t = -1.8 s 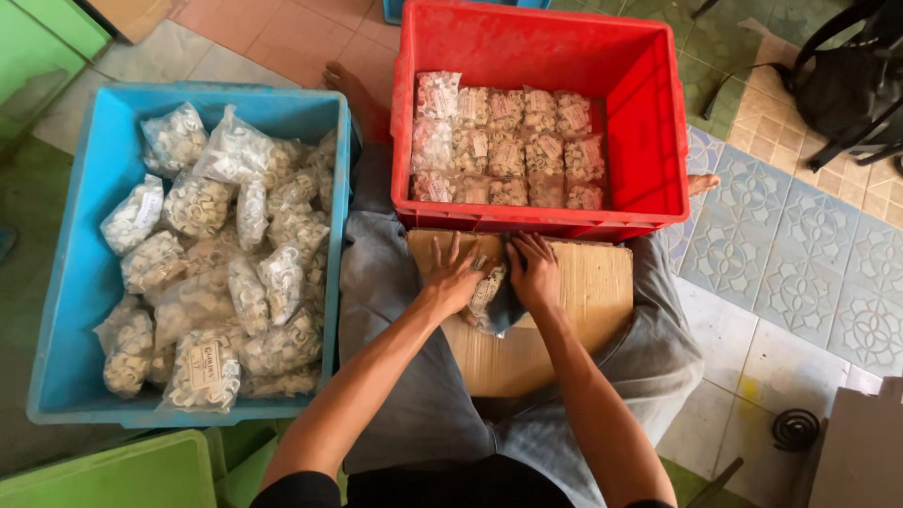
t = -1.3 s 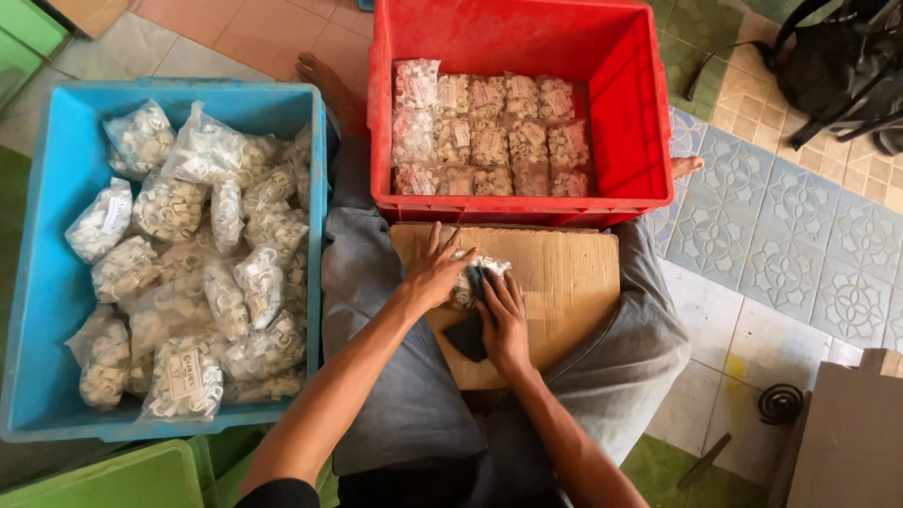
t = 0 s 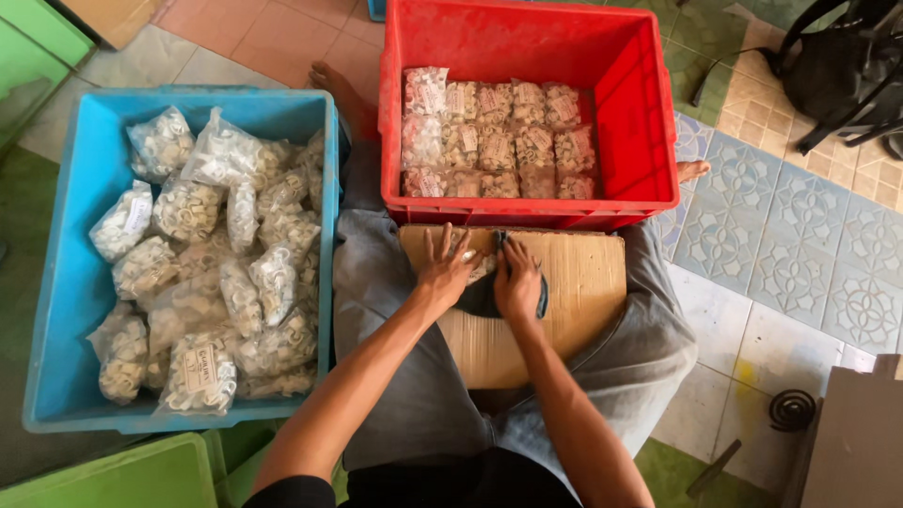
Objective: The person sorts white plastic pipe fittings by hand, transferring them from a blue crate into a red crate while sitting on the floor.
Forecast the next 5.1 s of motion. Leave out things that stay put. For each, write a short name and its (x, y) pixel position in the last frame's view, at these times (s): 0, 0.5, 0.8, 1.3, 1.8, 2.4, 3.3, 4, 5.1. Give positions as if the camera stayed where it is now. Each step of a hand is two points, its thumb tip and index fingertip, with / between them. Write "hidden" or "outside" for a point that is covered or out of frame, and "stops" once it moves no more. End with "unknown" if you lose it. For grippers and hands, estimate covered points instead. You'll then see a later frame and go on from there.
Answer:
clear bag of white fittings: (481, 268) (480, 290) (482, 272) (480, 267) (494, 149) (476, 187) (467, 190) hidden hidden
clear bag of white fittings: (274, 284) (274, 284) (274, 284) (274, 284) (274, 284) (274, 284) (274, 284) (274, 284) (329, 257)
dark cloth rag: (490, 294) (501, 316) (532, 344) stops
left hand: (463, 270)/(484, 256) (469, 274)/(491, 270) (476, 305)/(469, 240) (460, 292)/(472, 239) (475, 184)/(495, 123) (467, 184)/(470, 166) (460, 178)/(461, 179) (355, 216)/(333, 165) (327, 288)/(316, 259)
right hand: (498, 252)/(502, 240) (511, 283)/(519, 271) (500, 308)/(508, 248) (479, 298)/(479, 238) (493, 177)/(506, 109) (477, 199)/(477, 165) (464, 209)/(464, 176) (345, 225)/(331, 182) (311, 284)/(298, 249)

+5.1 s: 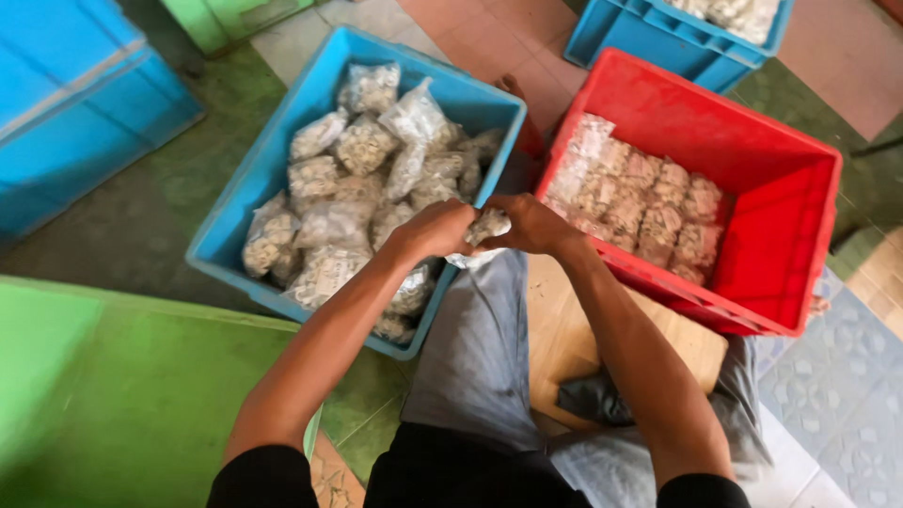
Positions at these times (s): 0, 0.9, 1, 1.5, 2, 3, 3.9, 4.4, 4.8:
clear bag of white fittings: (481, 234) (613, 310) (616, 306) (584, 316) (578, 311) (581, 308) (575, 326) (579, 317) (577, 328)
dark cloth rag: (595, 399) (595, 399) (595, 386) (604, 340) (589, 309) (576, 331) (583, 320) (591, 328) (608, 316)
left hand: (476, 259)/(475, 231) (620, 333)/(614, 294) (629, 337)/(619, 289) (572, 339)/(603, 298) (565, 332)/(597, 275) (568, 326)/(593, 283) (564, 308)/(601, 285) (547, 337)/(586, 286) (561, 349)/(591, 290)
right hand: (477, 249)/(478, 216) (620, 365)/(648, 338) (603, 394)/(647, 348) (616, 357)/(641, 322) (608, 310)/(617, 296) (593, 331)/(614, 316) (606, 296)/(608, 287) (615, 322)/(636, 314) (621, 304)/(646, 300)

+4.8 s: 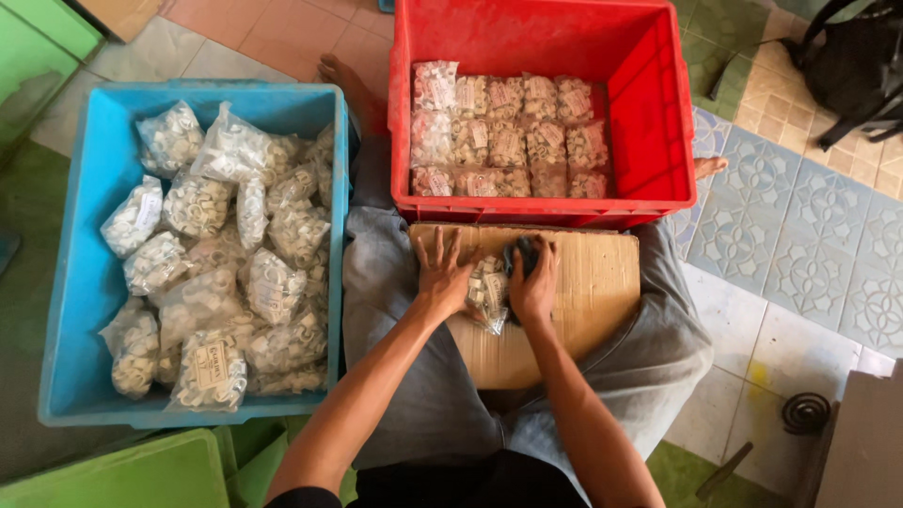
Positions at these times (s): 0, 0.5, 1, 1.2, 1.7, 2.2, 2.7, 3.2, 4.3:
clear bag of white fittings: (488, 292) (488, 289) (489, 290) (494, 276) (487, 295) (486, 298) (488, 295) (484, 288) (498, 236)
dark cloth rag: (522, 260) (521, 262) (524, 258) (495, 311) (522, 292) (518, 300) (514, 303) (505, 302) (530, 258)
left hand: (476, 324)/(482, 251) (477, 323)/(480, 247) (468, 314)/(482, 249) (461, 305)/(480, 246) (478, 272)/(501, 252) (478, 334)/(489, 266) (473, 329)/(491, 265) (475, 298)/(486, 267) (472, 274)/(489, 222)
right hand: (514, 252)/(537, 238) (517, 248)/(538, 234) (519, 243)/(534, 237) (486, 309)/(512, 298) (512, 278)/(526, 270) (509, 281)/(518, 275) (510, 268)/(515, 256) (504, 264)/(508, 249) (521, 249)/(525, 226)

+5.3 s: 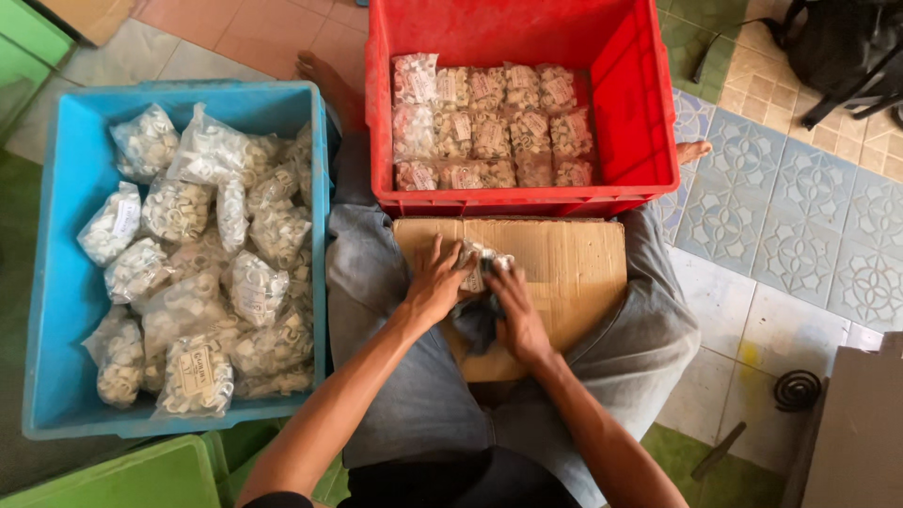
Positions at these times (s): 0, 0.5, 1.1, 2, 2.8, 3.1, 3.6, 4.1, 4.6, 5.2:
clear bag of white fittings: (481, 268) (482, 266) (470, 281) (471, 285) (496, 307) (490, 271) (483, 259) (486, 281) stops
dark cloth rag: (477, 316) (467, 318) (494, 310) (500, 287) (553, 274) (555, 259) (495, 278) (496, 243) (498, 240) (503, 256)
left hand: (472, 295)/(476, 258) (459, 280)/(475, 258) (473, 294)/(468, 251) (461, 307)/(455, 263) (488, 336)/(478, 287) (492, 297)/(473, 243) (462, 267)/(485, 245) (465, 287)/(480, 248) (462, 269)/(483, 251) (466, 296)/(481, 247)
right hand: (497, 317)/(485, 277) (489, 326)/(471, 292) (510, 318)/(499, 288) (512, 293)/(506, 271) (576, 280)/(585, 254) (575, 254)/(580, 234) (492, 298)/(497, 292) (495, 234)/(501, 220) (501, 230)/(504, 211) (503, 242)/(505, 224)

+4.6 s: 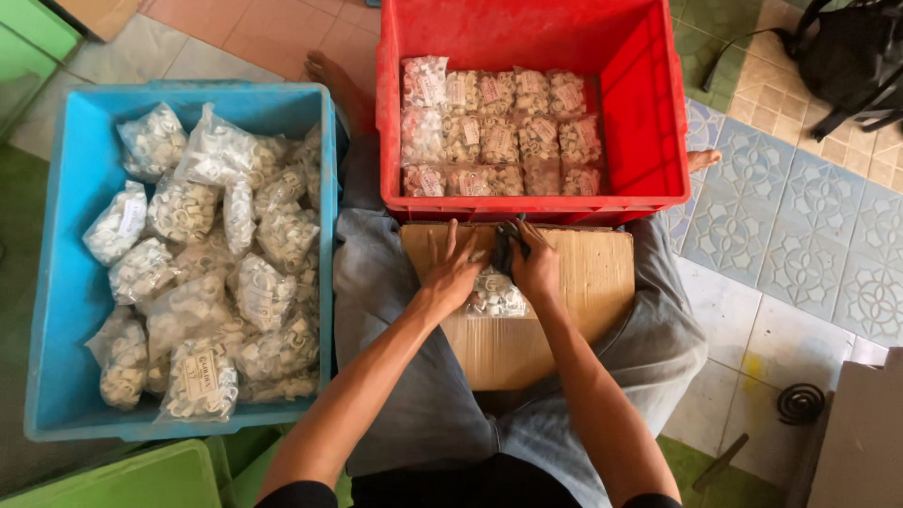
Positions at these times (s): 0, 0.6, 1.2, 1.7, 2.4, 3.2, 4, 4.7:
clear bag of white fittings: (495, 292) (492, 294) (500, 266) (495, 271) (491, 271) (495, 291) (489, 279) (497, 284)
dark cloth rag: (508, 248) (512, 265) (505, 294) (508, 302) (518, 287) (539, 282) (511, 290) (527, 256)
left hand: (471, 277)/(492, 259) (474, 304)/(490, 255) (473, 272)/(496, 253) (471, 271)/(495, 254) (472, 271)/(494, 253) (487, 288)/(494, 255) (470, 299)/(495, 254) (514, 320)/(488, 253)
right hand: (511, 239)/(515, 219) (512, 251)/(515, 232) (498, 288)/(503, 262) (502, 291)/(511, 269) (501, 292)/(492, 266) (533, 298)/(542, 268) (516, 308)/(508, 285) (538, 257)/(536, 235)

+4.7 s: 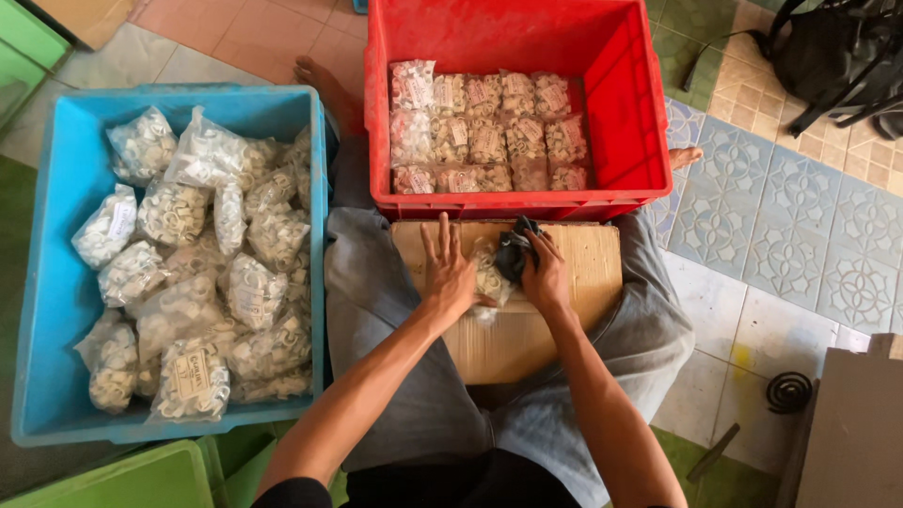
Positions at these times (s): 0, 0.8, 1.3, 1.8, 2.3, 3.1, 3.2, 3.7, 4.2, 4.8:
dark cloth rag: (516, 251) (497, 276) (500, 281) (503, 277) (513, 271) (516, 254) (522, 237) (519, 239) (514, 241) (496, 252)
left hand: (505, 311)/(478, 247) (474, 301)/(487, 247) (478, 285)/(479, 252) (472, 277)/(480, 250) (478, 279)/(480, 250) (464, 280)/(479, 243) (463, 280)/(480, 244) (464, 270)/(480, 243) stops
right hand: (527, 252)/(525, 230) (499, 287)/(496, 263) (503, 298)/(502, 282) (496, 289)/(504, 269) (504, 281)/(517, 264) (504, 260)/(506, 251) (504, 240)/(510, 236) (502, 243)/(511, 238) (502, 247)/(510, 245) (469, 244)/(491, 258)

